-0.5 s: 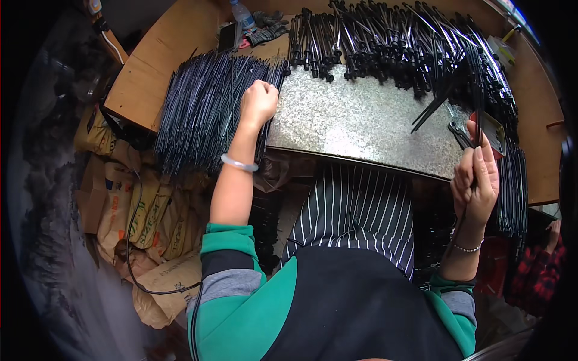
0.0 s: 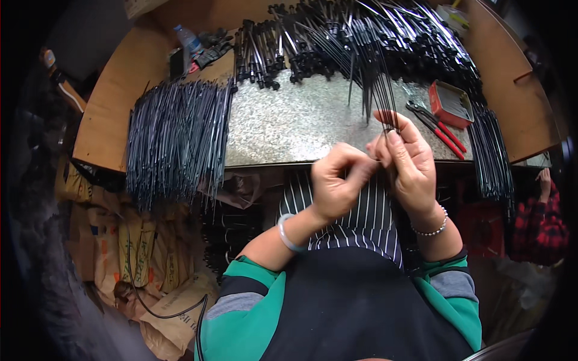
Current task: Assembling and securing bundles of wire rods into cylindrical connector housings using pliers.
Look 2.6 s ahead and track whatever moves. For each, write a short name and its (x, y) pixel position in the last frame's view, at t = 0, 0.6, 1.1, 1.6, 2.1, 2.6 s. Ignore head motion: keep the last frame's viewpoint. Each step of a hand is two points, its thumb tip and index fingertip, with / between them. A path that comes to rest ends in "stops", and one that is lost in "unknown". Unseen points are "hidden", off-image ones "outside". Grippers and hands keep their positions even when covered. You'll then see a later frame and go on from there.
bundle of black wire rods: (388, 131) (412, 129) (419, 126) (421, 121) (424, 124) (428, 126)
left hand: (361, 151)/(359, 147) (427, 99)/(430, 101) (423, 124)/(428, 116) (422, 127)/(439, 125) (424, 128)/(445, 127) (429, 130)/(447, 130)
right hand: (392, 132)/(375, 115) (410, 174)/(409, 170) (420, 123)/(417, 116) (421, 118)/(416, 110) (458, 95)/(459, 92) (463, 98)/(464, 96)

